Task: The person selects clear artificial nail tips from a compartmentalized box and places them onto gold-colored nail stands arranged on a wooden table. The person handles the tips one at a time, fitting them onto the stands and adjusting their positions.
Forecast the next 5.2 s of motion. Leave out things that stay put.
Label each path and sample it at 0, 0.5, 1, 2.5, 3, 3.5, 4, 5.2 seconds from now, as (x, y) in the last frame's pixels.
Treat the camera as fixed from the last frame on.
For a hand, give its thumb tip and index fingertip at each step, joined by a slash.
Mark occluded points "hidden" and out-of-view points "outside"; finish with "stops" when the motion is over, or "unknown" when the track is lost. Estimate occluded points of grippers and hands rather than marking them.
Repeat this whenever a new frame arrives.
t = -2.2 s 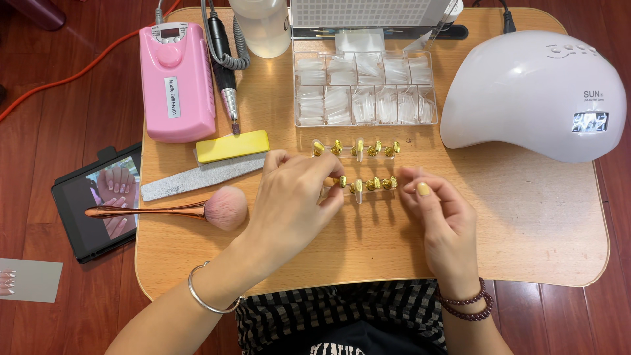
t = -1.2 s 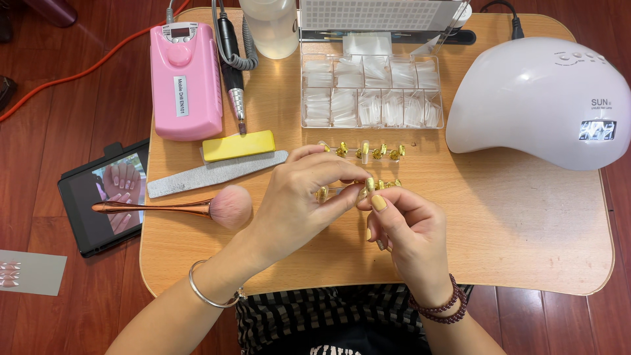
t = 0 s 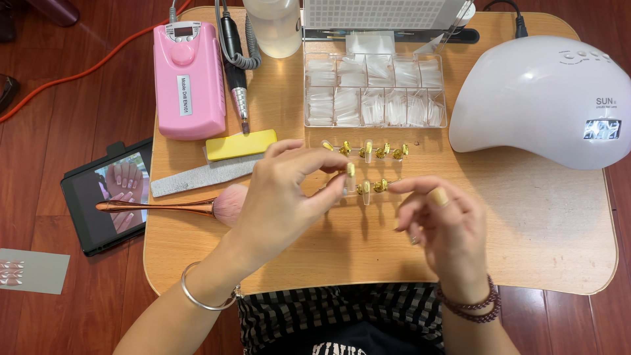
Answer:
gold nail stand: (351, 172) (349, 188) (345, 189) stops
clear nail tip: (351, 178) (350, 195) (347, 196) stops
clear nail tip: hidden hidden hidden (379, 100) (393, 159) (386, 169) (365, 169) (384, 208)
left hand: (345, 178)/(347, 170) (345, 193)/(341, 187) (341, 195)/(339, 185) (336, 178)/(343, 162) (340, 181)/(350, 174) (343, 183)/(353, 181) (365, 183)/(361, 189) (376, 219)/(381, 179)
right hand: (431, 188)/(396, 193) (436, 177)/(417, 180) (436, 176)/(417, 181) (382, 96)/(389, 102) (401, 139)/(396, 152) (391, 151)/(393, 160) (373, 157)/(362, 159) (394, 209)/(381, 206)

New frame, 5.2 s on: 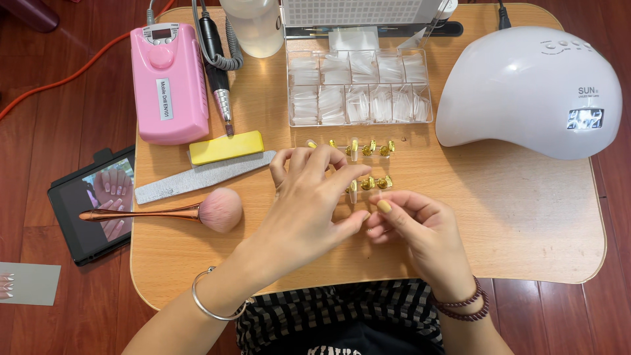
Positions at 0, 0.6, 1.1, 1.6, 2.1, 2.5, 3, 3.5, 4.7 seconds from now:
clear nail tip: (374, 204) (376, 191) (373, 187) (374, 187) (376, 187) (376, 187) (371, 188) stops
left hand: (366, 215)/(369, 175) (353, 191)/(366, 176) (346, 190)/(367, 176) (345, 191)/(368, 179) (343, 191)/(373, 188) (344, 195)/(370, 188) (374, 199)/(352, 127) (366, 197)/(315, 122) (347, 178)/(299, 112)
right hand: (384, 205)/(372, 202) (381, 202)/(372, 205) (377, 195)/(369, 202) (377, 195)/(369, 202) (378, 194)/(370, 205) (378, 194)/(368, 203) (403, 206)/(385, 213) (420, 130)/(404, 131) (367, 90)/(356, 87)

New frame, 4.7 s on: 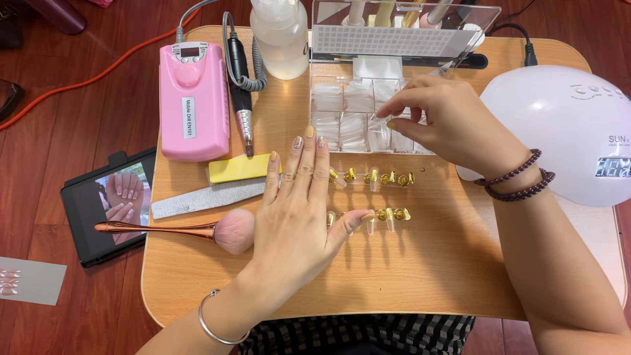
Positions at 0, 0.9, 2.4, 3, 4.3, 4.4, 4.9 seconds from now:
clear nail tip: (378, 122) (361, 130) (366, 121) (384, 162) (373, 173) (363, 180) (352, 178)
left hand: (368, 212)/(324, 143) (353, 201)/(315, 135) (343, 193)/(312, 134) (335, 188)/(343, 175) (326, 179)/(328, 155) (333, 185)/(327, 161) (338, 186)/(328, 164)
right hand: (390, 121)/(380, 118) (361, 131)/(358, 125) (365, 124)/(372, 124) (396, 146)/(405, 162) (378, 187)/(379, 158) (366, 194)/(363, 166) (362, 189)/(353, 167)

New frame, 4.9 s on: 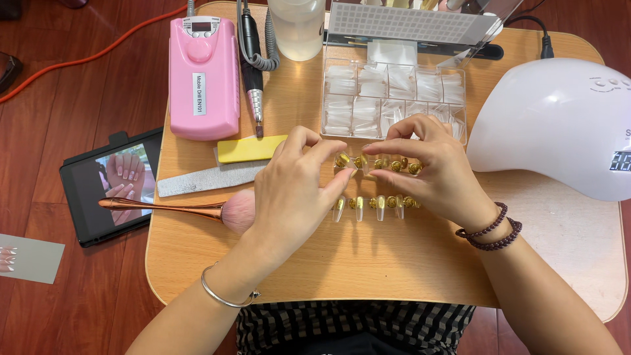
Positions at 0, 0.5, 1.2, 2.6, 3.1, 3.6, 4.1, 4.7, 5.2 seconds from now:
clear nail tip: (364, 163) (364, 164) (367, 167) (432, 171) (381, 208) (421, 190) (384, 210) (369, 220) (393, 175)
gold nail stand: (360, 162) (360, 162) (360, 162) (378, 164) (367, 155) (370, 153) (372, 160) (371, 159) (385, 169)
left hand: (350, 170)/(340, 148) (355, 173)/(346, 150) (352, 180)/(346, 149) (373, 171)/(375, 164) (364, 165)/(363, 158) (366, 163)/(370, 151) (367, 166)/(372, 160) (368, 165)/(372, 159) (376, 175)/(383, 165)
right hand: (373, 175)/(366, 151) (370, 176)/(365, 152) (372, 178)/(370, 157) (437, 191)/(433, 153) (374, 220)/(386, 189) (425, 212)/(423, 170) (379, 225)/(391, 191) (365, 220)/(374, 202) (391, 195)/(405, 159)

